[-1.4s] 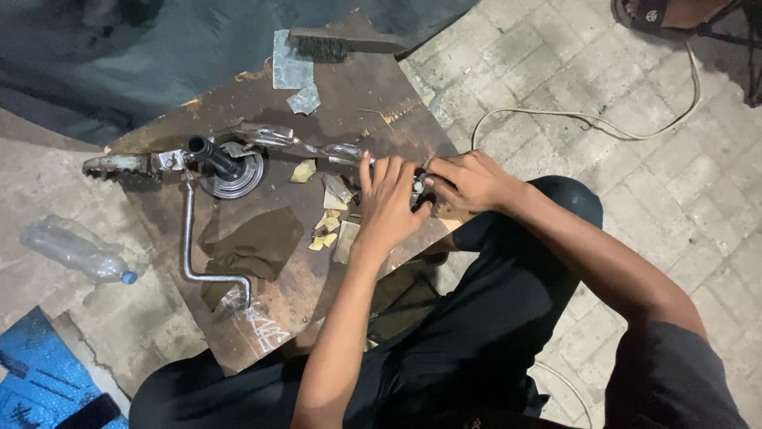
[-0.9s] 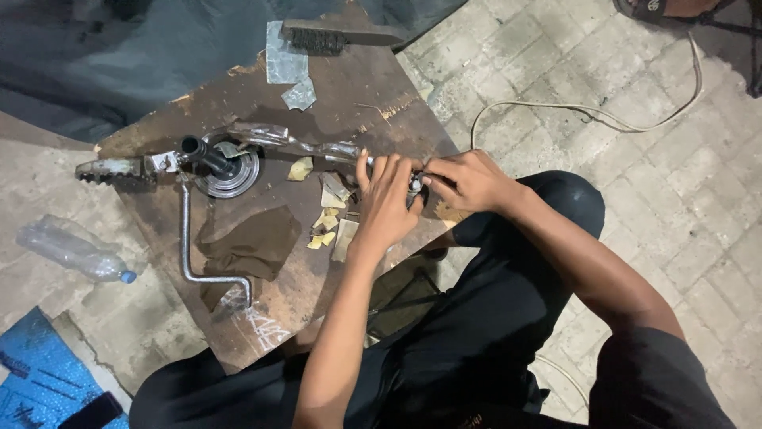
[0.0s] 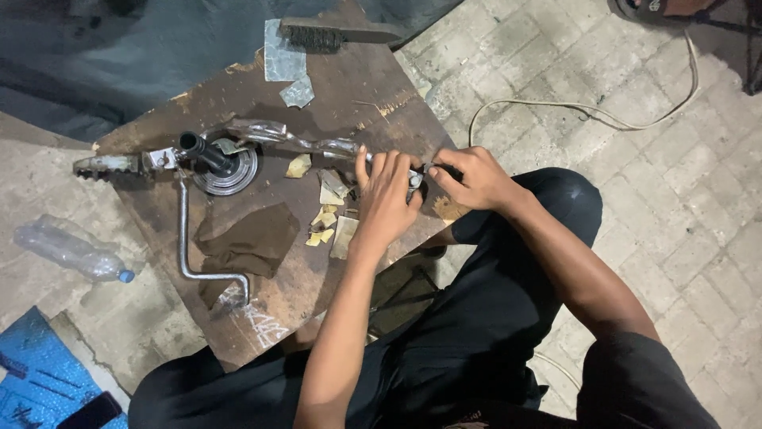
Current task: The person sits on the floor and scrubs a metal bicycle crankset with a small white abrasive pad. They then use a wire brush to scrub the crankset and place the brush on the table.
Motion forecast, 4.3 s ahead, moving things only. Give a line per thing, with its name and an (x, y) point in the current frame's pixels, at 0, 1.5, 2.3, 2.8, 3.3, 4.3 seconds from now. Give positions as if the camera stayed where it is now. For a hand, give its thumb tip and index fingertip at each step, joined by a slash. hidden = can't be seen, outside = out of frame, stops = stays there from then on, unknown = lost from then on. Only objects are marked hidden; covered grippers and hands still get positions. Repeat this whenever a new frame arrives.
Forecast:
small white abrasive strip: (429, 168) (422, 187) stops
right hand: (435, 167)/(442, 174) (425, 189)/(427, 184) (425, 191)/(432, 187) stops

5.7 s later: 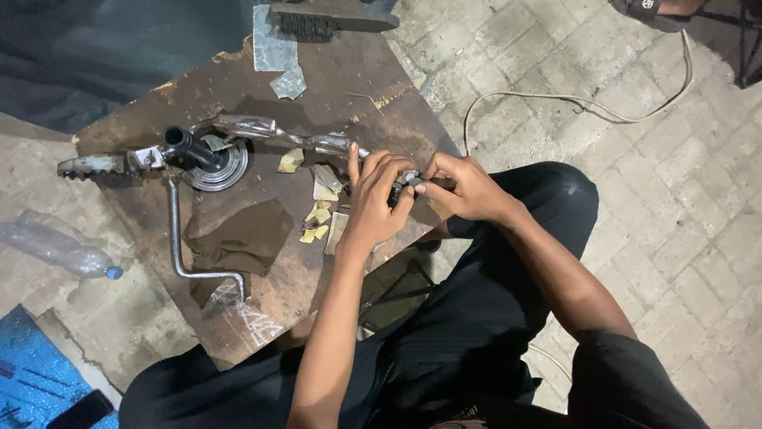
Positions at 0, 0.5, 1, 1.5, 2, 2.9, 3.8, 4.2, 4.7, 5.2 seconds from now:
wire brush with dark handle: (333, 20) (333, 20) (333, 20) (333, 20) (333, 20) (453, 83) (447, 176) (440, 183) (428, 188) (430, 178)
small white abrasive strip: (418, 181) (421, 185) (422, 177) (402, 141) (405, 148) (411, 160) stops
left hand: (410, 187)/(415, 170) (413, 183)/(415, 169) (417, 180)/(413, 168) (413, 192)/(413, 159) (405, 193)/(405, 154) (402, 185)/(374, 157) (392, 211)/(370, 126) (398, 229)/(361, 137) (392, 226)/(357, 144) (393, 222)/(356, 143)
right hand: (421, 184)/(425, 180) (420, 192)/(425, 185) (423, 184)/(425, 175) (414, 151)/(415, 138) (379, 52)/(380, 33) (454, 97)/(451, 80) (438, 177)/(459, 169) (426, 180)/(449, 175) (419, 180)/(441, 176) (421, 173)/(441, 168)

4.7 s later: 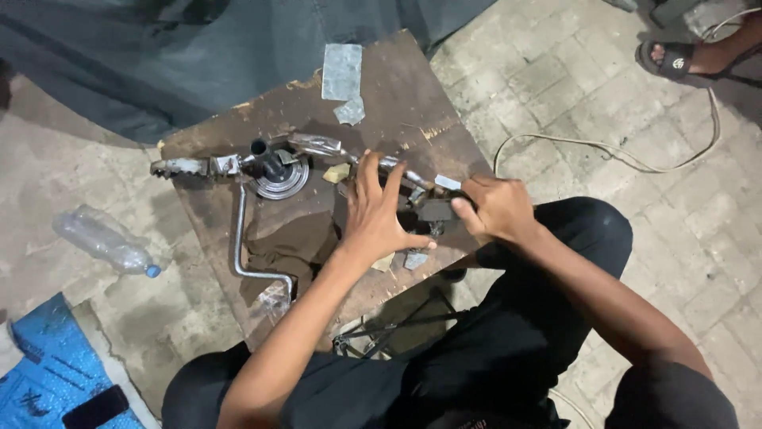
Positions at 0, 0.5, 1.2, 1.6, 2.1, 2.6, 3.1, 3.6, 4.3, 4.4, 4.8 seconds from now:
wire brush with dark handle: (462, 210) (464, 202) (456, 208) (474, 197) (476, 201) (475, 202) (469, 201) (478, 199) (459, 199) (467, 200) (483, 193)
left hand: (427, 242)/(402, 165) (429, 239)/(401, 164) (429, 240)/(397, 165) (414, 183)/(394, 145) (407, 163)/(380, 150) (404, 149)/(392, 148) (394, 147)/(386, 152) (387, 153)/(384, 148) stops
right hand: (454, 203)/(472, 201) (456, 196)/(473, 194) (446, 197)/(464, 196) (468, 185)/(480, 201) (473, 186)/(485, 207) (471, 186)/(480, 204) (462, 187)/(476, 204) (473, 189)/(486, 197) (448, 189)/(464, 192) (457, 190)/(472, 191) (472, 188)/(488, 189)

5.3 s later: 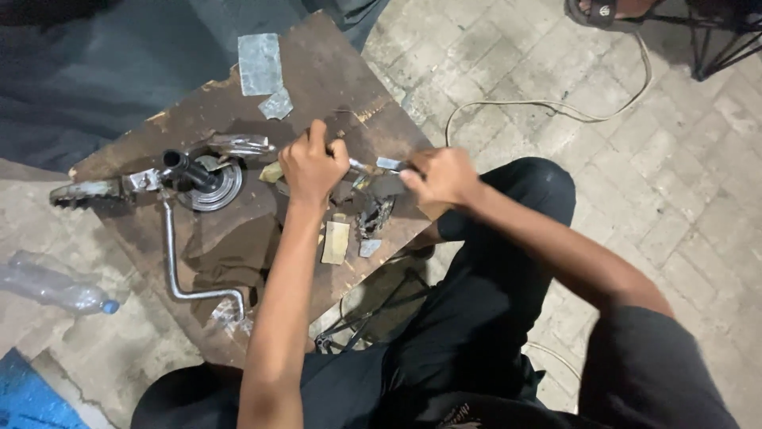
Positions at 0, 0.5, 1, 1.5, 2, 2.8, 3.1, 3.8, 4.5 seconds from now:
wire brush with dark handle: (414, 181) (415, 172) (434, 151) (408, 178) (400, 159) (400, 122) (397, 125) (398, 126) (397, 115)
right hand: (403, 175)/(416, 167) (405, 167)/(415, 166) (427, 148)/(444, 151) (397, 175)/(408, 168) (378, 161)/(408, 149) (388, 116)/(408, 116) (382, 115)/(409, 115) (379, 121)/(406, 116) (375, 112)/(404, 99)

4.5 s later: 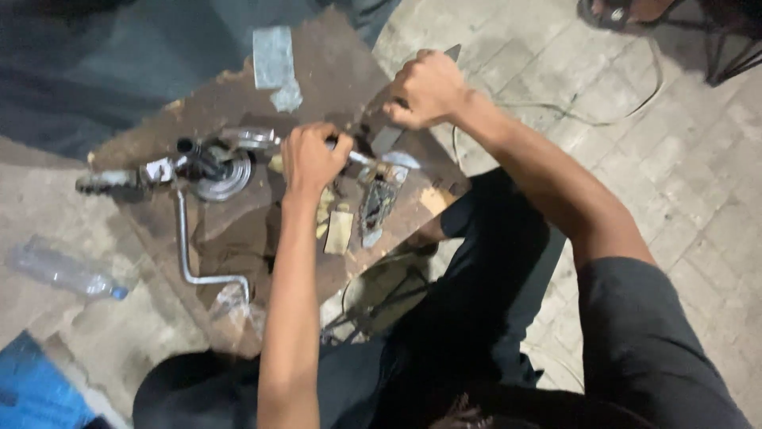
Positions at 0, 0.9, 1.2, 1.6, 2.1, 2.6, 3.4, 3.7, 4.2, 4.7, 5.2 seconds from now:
wire brush with dark handle: (407, 110) (393, 152) (390, 161) (396, 95) (375, 148) stops
small white abrasive strip: (401, 160) (401, 160) (401, 160) (401, 160) (401, 160) (401, 160) hidden hidden (437, 195) (424, 218) (425, 219)
left hand: (340, 137)/(337, 146) (342, 145)/(336, 137) (342, 145)/(344, 152) (341, 142)/(343, 144) (343, 200)/(322, 173) (356, 220)/(350, 215) (354, 226)/(350, 225) (357, 218)/(352, 217) (405, 226)/(393, 205) (420, 219)/(402, 190) (417, 219)/(405, 190)
right hand: (386, 108)/(414, 98) (380, 154)/(389, 143) (366, 162)/(388, 153) (389, 79)/(404, 92) (409, 94)/(410, 98) (452, 160)/(458, 153) (422, 197)/(411, 183) (423, 187)/(417, 182) (458, 205)/(451, 202) (433, 212)/(435, 216) (432, 219)/(431, 217)

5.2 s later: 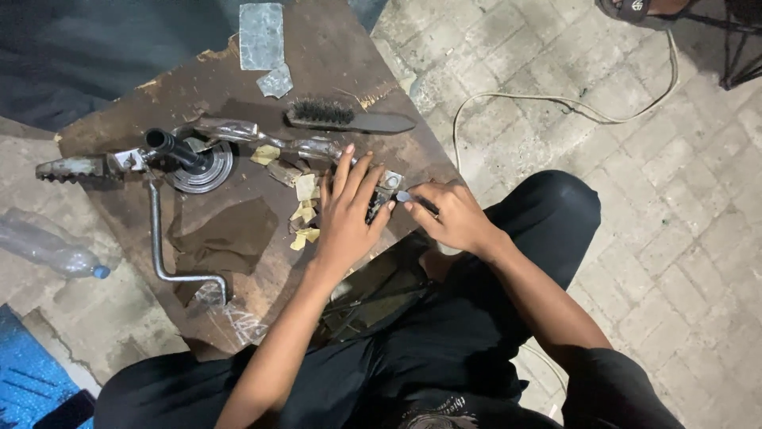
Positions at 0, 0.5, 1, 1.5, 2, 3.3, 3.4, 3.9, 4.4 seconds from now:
small white abrasive strip: (406, 197) (403, 195) (404, 196) (407, 193) (417, 178) (410, 179) stops
right hand: (410, 203)/(409, 200) (405, 202)/(406, 197) (407, 202)/(406, 198) (408, 199)/(408, 196) (425, 179)/(425, 189) (415, 179)/(418, 189) (414, 184)/(417, 194) stops

